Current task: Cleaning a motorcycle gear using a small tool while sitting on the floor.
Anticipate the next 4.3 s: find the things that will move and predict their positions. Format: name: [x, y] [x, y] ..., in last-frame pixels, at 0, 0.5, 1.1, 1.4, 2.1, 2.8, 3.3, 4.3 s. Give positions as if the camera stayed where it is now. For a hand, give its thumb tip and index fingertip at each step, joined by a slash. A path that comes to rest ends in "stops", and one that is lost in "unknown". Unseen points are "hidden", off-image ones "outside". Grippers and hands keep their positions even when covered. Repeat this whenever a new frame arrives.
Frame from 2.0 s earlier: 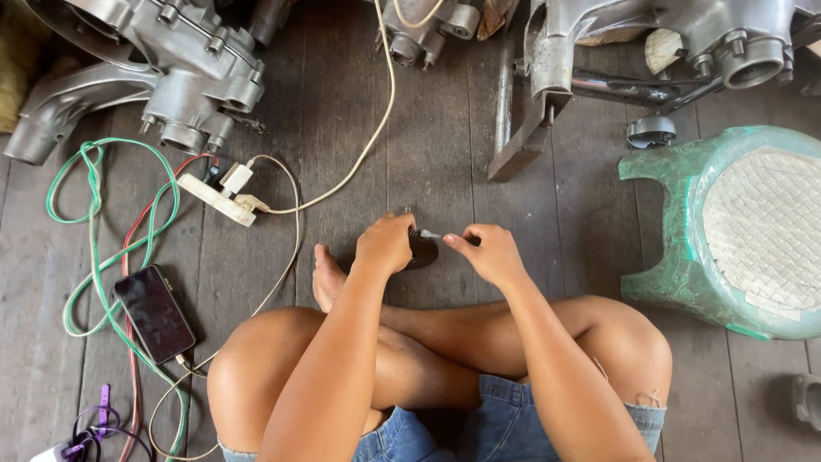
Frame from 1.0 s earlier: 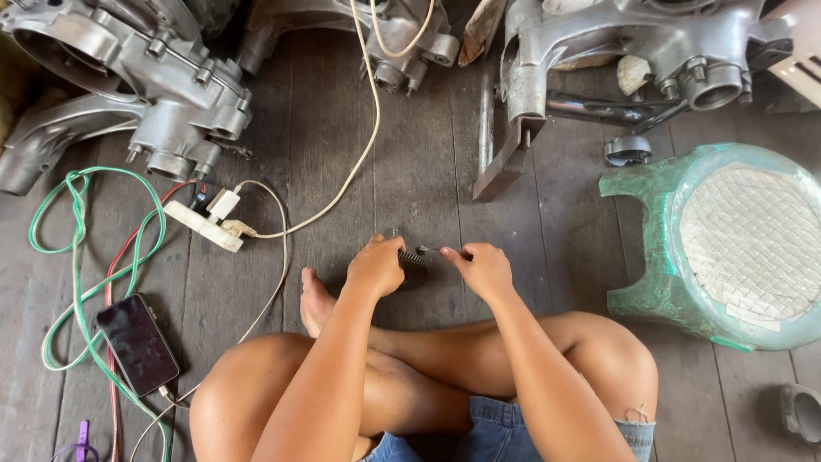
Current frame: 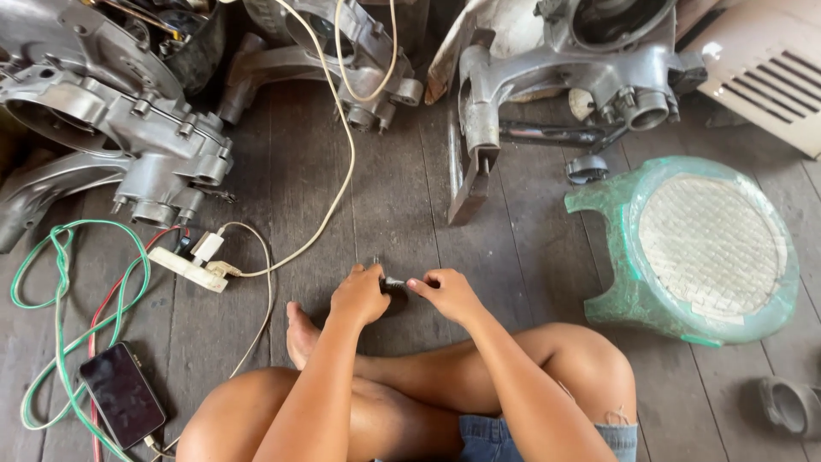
small metal scraper tool: [402, 282] [415, 286] [415, 275] [419, 269] [416, 271] [416, 270] [414, 269] [418, 284]
right hand: [410, 281]/[421, 297] [422, 284]/[442, 300] [422, 268]/[430, 300] [427, 266]/[436, 298] [426, 268]/[442, 286] [427, 263]/[457, 283] [423, 268]/[431, 288] [423, 281]/[442, 295]

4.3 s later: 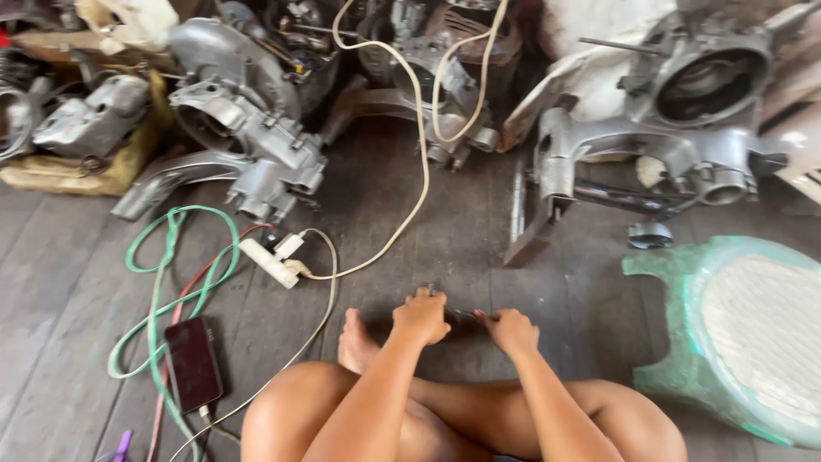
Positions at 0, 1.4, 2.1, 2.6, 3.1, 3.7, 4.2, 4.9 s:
dark metal gear assembly: [444, 318] [449, 312] [451, 318] [452, 316] [453, 314] [456, 313] [457, 316] [459, 335]
left hand: [448, 326]/[440, 302] [453, 327]/[443, 307] [453, 321]/[450, 314] [453, 318]/[449, 313] [456, 318]/[449, 307] [452, 324]/[450, 306] [449, 320]/[452, 303] [436, 346]/[446, 324]
right hand: [476, 313]/[491, 330] [478, 310]/[486, 326] [479, 311]/[484, 330] [485, 309]/[499, 327] [477, 305]/[485, 331] [482, 306]/[493, 328] [487, 304]/[495, 326] [498, 320]/[505, 333]

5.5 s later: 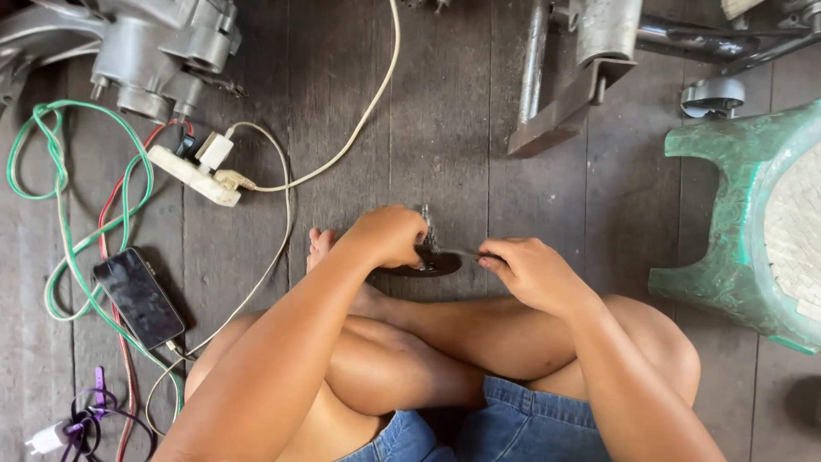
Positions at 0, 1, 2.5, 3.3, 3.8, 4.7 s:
small metal scraper tool: [464, 253] [467, 229] [457, 235] [456, 227] [448, 232] [459, 225]
left hand: [418, 267]/[413, 250] [426, 258]/[435, 245] [410, 245]/[418, 229] [415, 245]/[421, 228] [415, 245]/[419, 230] [422, 244]/[431, 232]
right hand: [487, 262]/[482, 268] [496, 237]/[486, 232] [471, 238]/[471, 249] [467, 229]/[470, 246] [460, 234]/[464, 246] [471, 226]/[478, 242]

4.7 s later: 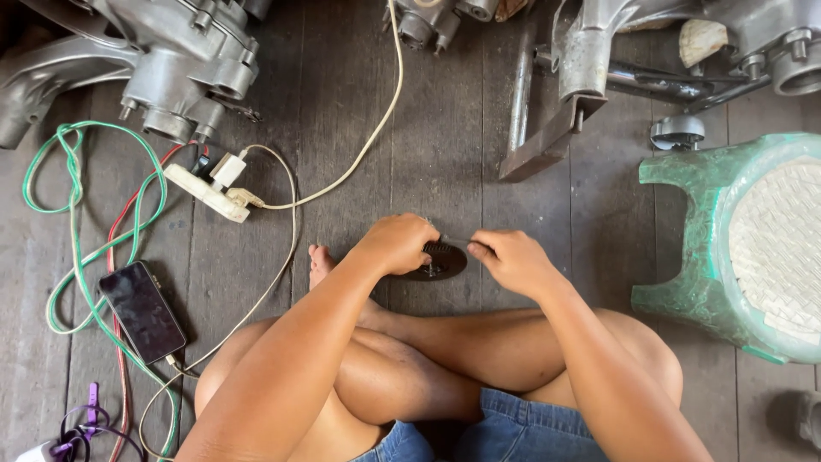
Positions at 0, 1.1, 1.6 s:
right hand: [471, 243]/[477, 259] [467, 258]/[475, 251] [469, 265]/[476, 261]

